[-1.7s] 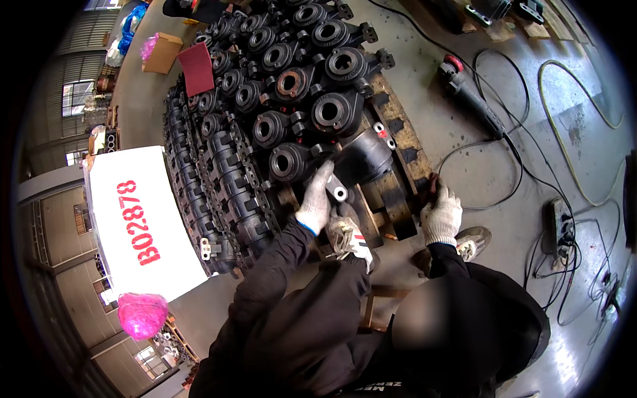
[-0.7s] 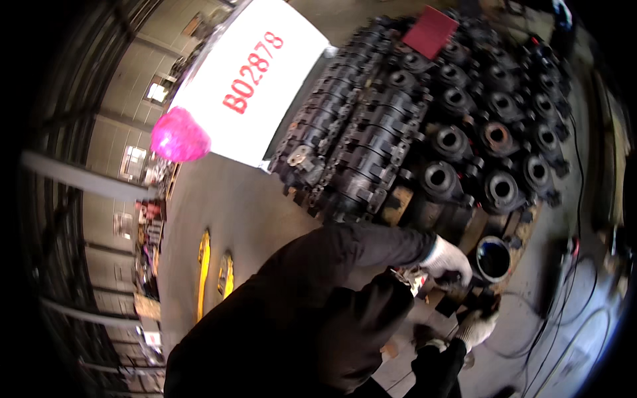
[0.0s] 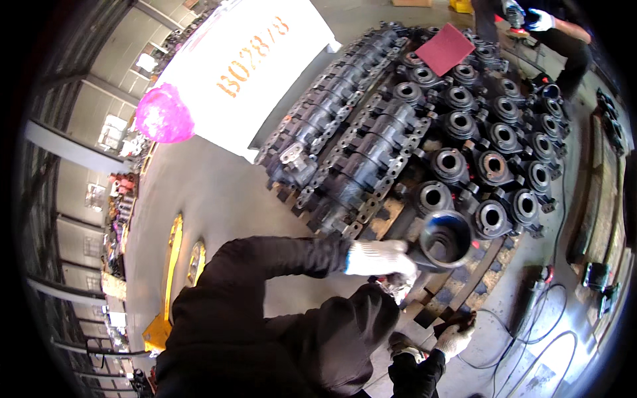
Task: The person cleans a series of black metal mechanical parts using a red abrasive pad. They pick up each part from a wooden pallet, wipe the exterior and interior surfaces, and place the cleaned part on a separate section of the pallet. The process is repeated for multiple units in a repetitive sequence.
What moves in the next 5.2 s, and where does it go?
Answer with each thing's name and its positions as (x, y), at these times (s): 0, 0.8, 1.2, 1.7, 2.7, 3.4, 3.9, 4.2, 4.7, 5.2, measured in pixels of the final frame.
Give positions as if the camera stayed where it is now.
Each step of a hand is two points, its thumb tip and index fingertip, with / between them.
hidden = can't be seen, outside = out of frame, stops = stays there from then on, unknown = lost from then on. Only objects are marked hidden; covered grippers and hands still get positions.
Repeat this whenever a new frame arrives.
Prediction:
black metal housing with two mounting arms: (444, 241) (433, 247) (463, 264) (460, 291) (477, 287) (577, 256) (608, 239) (606, 232) stops
red abrasive pad: (454, 324) (454, 300) (457, 306) (460, 313) (460, 313) (460, 313) (460, 313) (460, 313) (460, 313) (452, 303)
left hand: (399, 280)/(398, 284) (380, 274)/(382, 277) (413, 288)/(427, 285) (410, 296)/(437, 256) (445, 269)/(483, 244) (484, 211)/(496, 165) (417, 188)/(417, 148) (446, 208)/(458, 173) (429, 217)/(436, 182) (402, 218)/(406, 184)
right hand: (460, 327)/(473, 317) (452, 301)/(466, 302) (482, 310)/(491, 311) (517, 288)/(490, 277) (453, 328)/(476, 305) (555, 278)/(551, 278) (592, 237)/(597, 237) (571, 265)/(575, 263) (485, 311)/(505, 302) (436, 321)/(471, 305)

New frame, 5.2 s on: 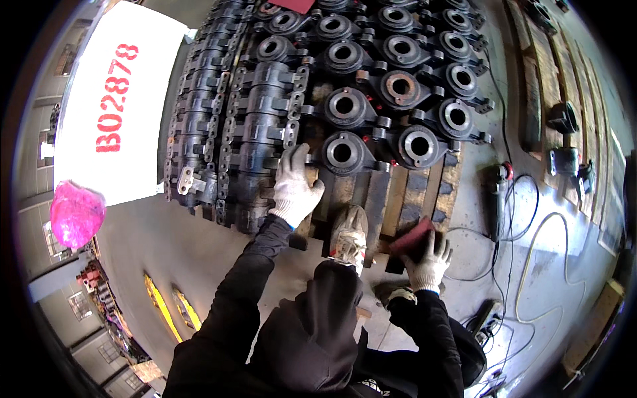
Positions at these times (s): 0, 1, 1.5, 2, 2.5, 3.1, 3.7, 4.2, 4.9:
black metal housing with two mounting arms: (344, 153) (361, 196) (377, 213) (372, 209) (372, 206) (369, 206) (371, 197) (365, 194) (389, 202)
red abrasive pad: (412, 239) (408, 239) (450, 200) (423, 170) (415, 197) (410, 160) (411, 229) (412, 233) (397, 220)
left hand: (318, 182)/(304, 146) (339, 211)/(321, 204) (366, 217)/(340, 209) (364, 205)/(337, 201) (362, 204)/(342, 199) (359, 204)/(341, 198) (347, 160)/(343, 178) (335, 157)/(335, 144) (371, 179)/(372, 146)
right hand: (406, 259)/(433, 231) (401, 256)/(426, 232) (448, 202)/(457, 183) (419, 185)/(422, 161) (408, 209)/(401, 187) (418, 171)/(417, 149) (408, 232)/(419, 220) (410, 232)/(418, 223) (408, 202)/(396, 200)

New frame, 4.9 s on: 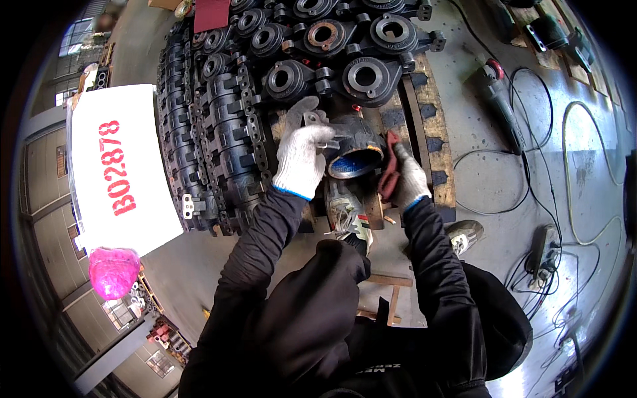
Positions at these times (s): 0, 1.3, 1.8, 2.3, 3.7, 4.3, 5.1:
black metal housing with two mounting arms: (353, 147) (417, 165) (416, 161) (415, 150) (407, 149) (410, 134) (415, 137)
red abrasive pad: (390, 167) (454, 181) (471, 185) (458, 160) (454, 130) (470, 156) (470, 148)
left hand: (325, 132)/(315, 101) (382, 155)/(379, 153) (381, 151)/(377, 150) (374, 142)/(376, 135) (367, 134)/(371, 144) (372, 122)/(374, 127) (379, 157)/(373, 136)
right hand: (398, 145)/(387, 148) (464, 173)/(470, 169) (490, 177)/(484, 171) (477, 147)/(468, 144) (455, 140)/(463, 122) (479, 143)/(485, 131) (479, 134)/(474, 118)

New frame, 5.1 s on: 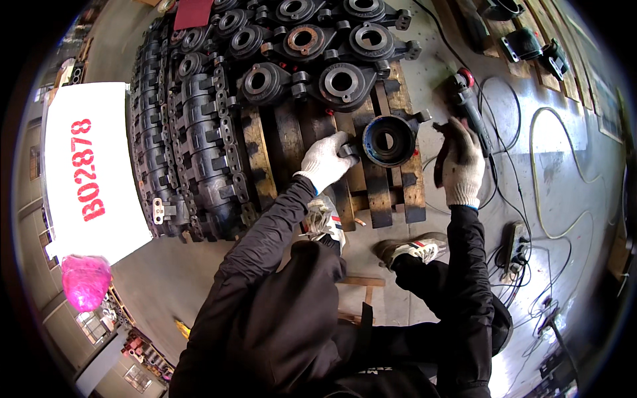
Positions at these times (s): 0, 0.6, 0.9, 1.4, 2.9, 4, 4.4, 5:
black metal housing with two mounting arms: (388, 140) (391, 142) (390, 142) (389, 143) (393, 147) (393, 144) (395, 149) (398, 153)
red abrasive pad: (443, 151) (386, 95) (387, 95) (391, 87) (428, 167) (433, 150) (427, 170) (393, 211)
left hand: (353, 159)/(347, 139) (358, 160)/(351, 143) (358, 159)/(351, 143) (355, 159)/(349, 142) (350, 153)/(351, 137) (354, 161)/(348, 153) (358, 166)/(350, 156) (360, 169)/(354, 153)
right hand: (452, 139)/(448, 123) (404, 113)/(384, 108) (395, 118)/(384, 109) (387, 117)/(387, 109) (414, 160)/(420, 161) (420, 140)/(422, 144) (421, 159)/(423, 166) (417, 182)/(411, 187)

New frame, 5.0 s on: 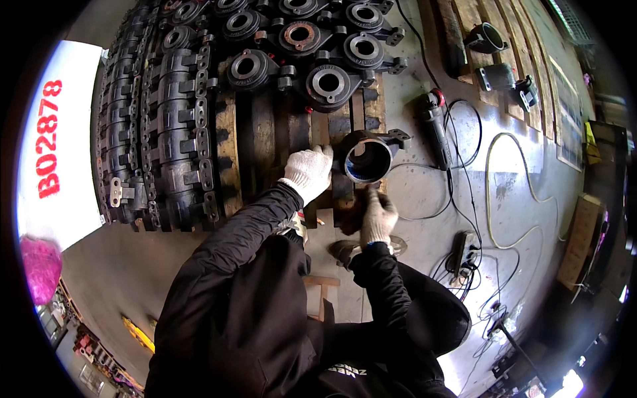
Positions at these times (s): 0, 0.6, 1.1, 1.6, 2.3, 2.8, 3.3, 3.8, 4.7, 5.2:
black metal housing with two mounting arms: (364, 157) (364, 146) (367, 151) (367, 155) (365, 156) (364, 155) (366, 162) (370, 164) (368, 168) (371, 169)
red abrasive pad: (354, 212) (381, 173) (372, 188) (385, 181) (361, 197) (379, 183) (363, 204) (378, 200) (350, 222) (353, 217)
left hand: (326, 169)/(322, 153) (338, 183)/(321, 170) (343, 187)/(329, 181) (346, 197)/(328, 179) (354, 195)/(328, 176) (352, 197)/(330, 181) (361, 205)/(331, 179) (350, 208)/(330, 182) (336, 198)/(332, 178) (334, 197)/(332, 175)
right hand: (380, 186)/(373, 190) (390, 140)/(391, 144) (391, 160)/(385, 167) (394, 152)/(395, 153) (381, 174)/(374, 180) (392, 148)/(391, 152) (382, 181)/(375, 187) (396, 171)/(389, 176) (373, 192)/(363, 195) (375, 190)/(367, 194)

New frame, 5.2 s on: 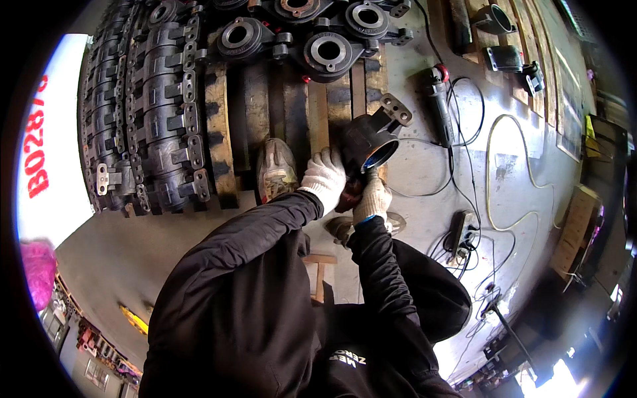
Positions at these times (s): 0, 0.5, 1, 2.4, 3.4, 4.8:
black metal housing with two mounting arms: (370, 143) (373, 142) (373, 141) (377, 135) stops
red abrasive pad: (351, 193) (396, 158) (427, 128) (414, 122) (421, 124) (418, 117)
left hand: (331, 172)/(329, 149) (338, 179)/(330, 149) (330, 167)/(331, 145) (347, 143)/(359, 118) (354, 143)/(363, 119) (348, 140)/(361, 114)
right hand: (375, 165)/(366, 170) (398, 153)/(402, 149) (404, 153)/(398, 138) (405, 158)/(391, 141) (407, 154)/(400, 142) (406, 148)/(400, 138)

